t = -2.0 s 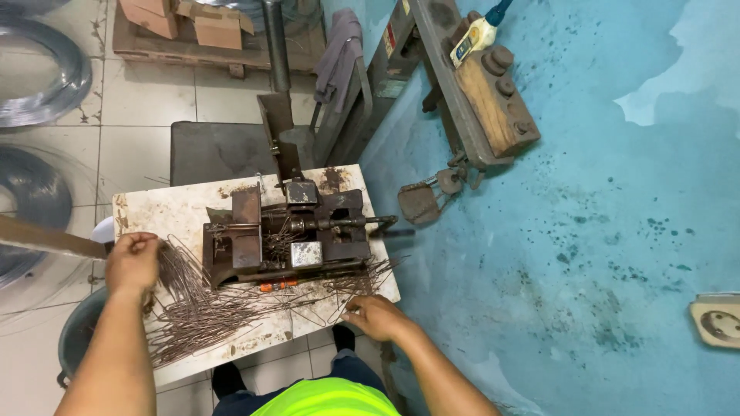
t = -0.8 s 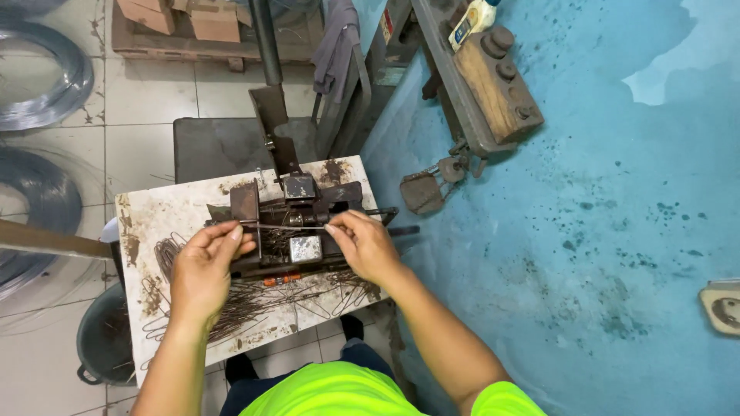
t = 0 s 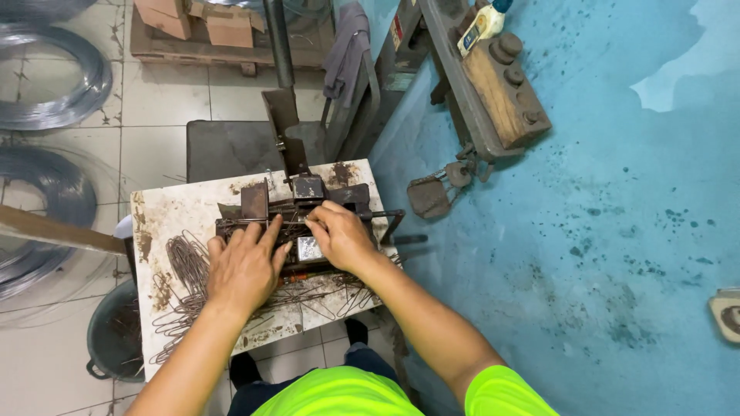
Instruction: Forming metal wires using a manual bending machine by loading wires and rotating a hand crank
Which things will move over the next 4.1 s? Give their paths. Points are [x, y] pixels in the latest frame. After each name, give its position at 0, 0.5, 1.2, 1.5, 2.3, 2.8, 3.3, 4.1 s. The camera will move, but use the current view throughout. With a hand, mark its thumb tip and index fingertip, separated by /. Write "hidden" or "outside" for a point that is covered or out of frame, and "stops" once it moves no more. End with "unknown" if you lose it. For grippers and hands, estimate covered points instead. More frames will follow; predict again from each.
long metal press lever with dark grip: [286, 79] [286, 79] [286, 79] [286, 79] [286, 79] [301, 146] [321, 259] [322, 257]
metal hand crank: [393, 226] [393, 226] [387, 227] [384, 198] [394, 245] [432, 239] [380, 204] [376, 195]
left hand: [287, 253]/[280, 224] [278, 249]/[277, 236] [279, 251]/[273, 229] [272, 254]/[277, 208] [280, 74]/[245, 39] [344, 126]/[321, 146] [356, 298]/[344, 302] [354, 294]/[339, 304]
right hand: [308, 225]/[307, 224] [325, 271]/[318, 257] [384, 230]/[390, 233] [383, 229]/[384, 186] [384, 286]/[385, 266] [438, 252]/[438, 235] [390, 199]/[371, 184] [377, 177]/[377, 175]

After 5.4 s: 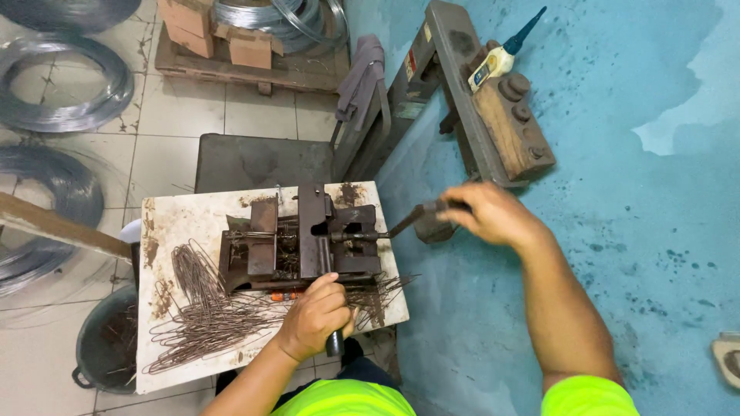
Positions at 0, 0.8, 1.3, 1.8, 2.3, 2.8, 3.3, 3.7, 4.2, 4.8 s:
long metal press lever with dark grip: [327, 273] [329, 268] [313, 135] [304, 99] stops
metal hand crank: [405, 223] [450, 273] [498, 289] [419, 262] [380, 230] stops
thin hairpin-shaped wire: hidden hidden hidden hidden hidden hidden [204, 269] [220, 244] [286, 263] [292, 235]
left hand: [355, 309]/[339, 320] [361, 309]/[348, 314] [334, 139]/[315, 130] [268, 145]/[269, 115] [189, 261]/[185, 258] [187, 264]/[181, 271] [192, 247]/[187, 255] [185, 224]/[180, 210] [252, 265]/[253, 253] [283, 268]/[279, 236]
right hand: [439, 218]/[441, 208] [409, 309]/[426, 318] [432, 289]/[449, 312] [400, 288]/[406, 289] [370, 306]/[372, 294] [378, 319]/[381, 309] [372, 314]/[377, 313] [341, 308]/[339, 296] [339, 274]/[337, 270] [318, 234]/[317, 234]

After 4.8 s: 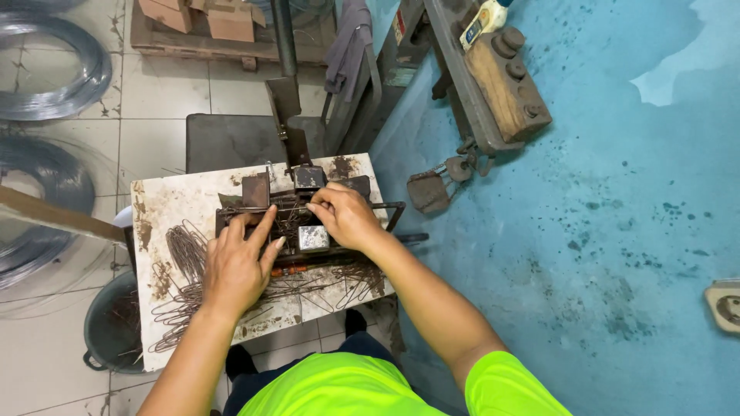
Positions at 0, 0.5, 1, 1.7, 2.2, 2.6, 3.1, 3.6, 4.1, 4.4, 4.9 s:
long metal press lever with dark grip: [289, 67] [289, 67] [289, 67] [289, 67] [289, 67] [289, 67] [301, 120] [324, 241] stops
metal hand crank: [394, 222] [394, 222] [402, 211] [391, 210] [390, 223] [400, 239] [426, 194] [382, 197] [408, 191] [379, 194] [403, 184]
left hand: [280, 243]/[273, 211] [288, 227]/[282, 211] [278, 236]/[275, 223] [277, 240]/[276, 195] [280, 240]/[286, 191] [287, 94]/[254, 54] [342, 98]/[318, 115] [357, 277]/[343, 283] [356, 272]/[343, 282] stops
right hand: [313, 207]/[313, 207] [305, 223]/[306, 224] [389, 226]/[395, 208] [381, 226]/[381, 217] [381, 251]/[384, 235] [395, 288]/[394, 270] [437, 203]/[445, 187] [383, 221]/[374, 183] [440, 200]/[436, 188] [381, 190]/[378, 191] [437, 179]/[440, 166]

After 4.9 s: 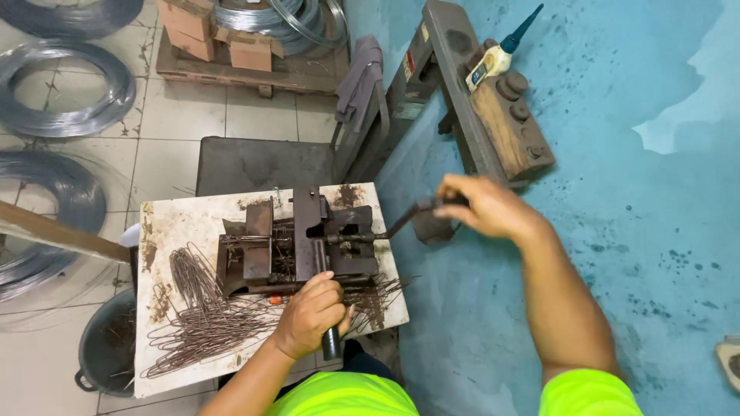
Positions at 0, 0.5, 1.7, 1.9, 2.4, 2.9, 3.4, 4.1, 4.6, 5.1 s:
long metal press lever with dark grip: [323, 273] [322, 274] [319, 257] [310, 186] [296, 102] stops
metal hand crank: [404, 221] [384, 273] [430, 286] [437, 291] [422, 282] [411, 279] [385, 237] stops
left hand: [351, 306]/[337, 316] [351, 306]/[336, 317] [358, 262]/[339, 273] [349, 172]/[320, 168] [291, 148]/[284, 111] [293, 254]/[290, 245] [184, 282]/[181, 278] [172, 274]/[192, 241] [185, 248]/[192, 247] [188, 257]/[179, 237]
right hand: [438, 216]/[441, 203] [400, 315]/[401, 304] [440, 277]/[449, 301] [444, 276]/[456, 303] [414, 288]/[424, 308] [413, 286]/[423, 306] [383, 306]/[386, 293] [376, 336]/[381, 326] [375, 331]/[379, 327] [354, 324]/[356, 310]

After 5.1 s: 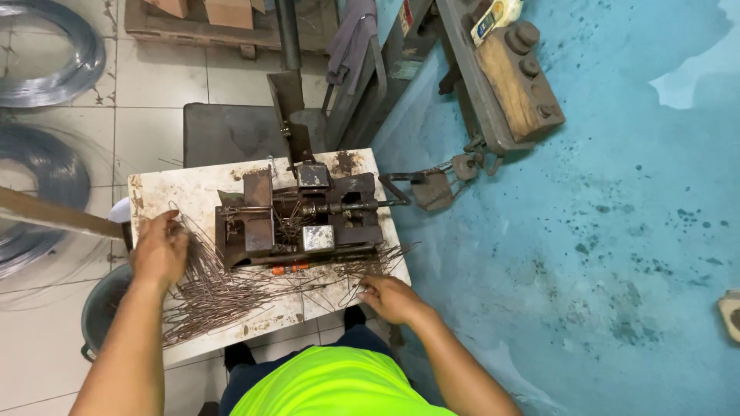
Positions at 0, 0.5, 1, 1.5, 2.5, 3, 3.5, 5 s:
metal hand crank: [394, 191] [394, 191] [394, 191] [394, 191] [394, 191] [394, 191] [394, 191] [400, 220]
thin hairpin-shaped wire: hidden [199, 212] [201, 204] [188, 203] [315, 264] [309, 217] [295, 211] [282, 211]
left hand: [186, 235]/[173, 214] [202, 221]/[190, 226] [198, 224]/[207, 235] [201, 219]/[198, 223] [287, 268]/[288, 265] [264, 241]/[255, 224] [288, 247]/[279, 211] [276, 245]/[274, 207]
right hand: [360, 295]/[361, 281] [364, 311]/[365, 303] [369, 321]/[374, 315] [360, 305]/[362, 300] [342, 287]/[353, 285] [356, 218]/[356, 214] [320, 210]/[319, 208] [392, 227]/[394, 224]

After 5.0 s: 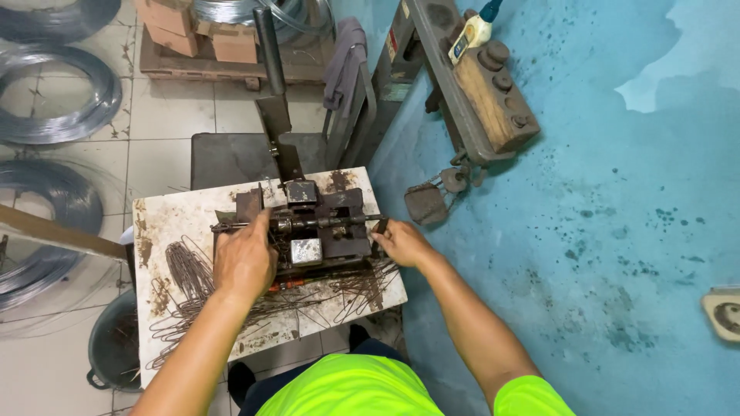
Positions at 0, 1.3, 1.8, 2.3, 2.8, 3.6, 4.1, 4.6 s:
long metal press lever with dark grip: [277, 86] [276, 80] [314, 252] stops
metal hand crank: [380, 228] [397, 245] [374, 181] [379, 253] [367, 193] [370, 184] [385, 242] [368, 199]
left hand: [265, 257]/[264, 221] [293, 39]/[276, 29] [348, 295]/[330, 300] [343, 295]/[327, 303] [345, 287]/[329, 298] stops
right hand: [380, 238]/[382, 235] [418, 291]/[407, 272] [379, 151]/[379, 139] [401, 303]/[398, 294] [371, 178]/[368, 172] [377, 162]/[374, 149] [419, 290]/[426, 290] [371, 194]/[372, 193]

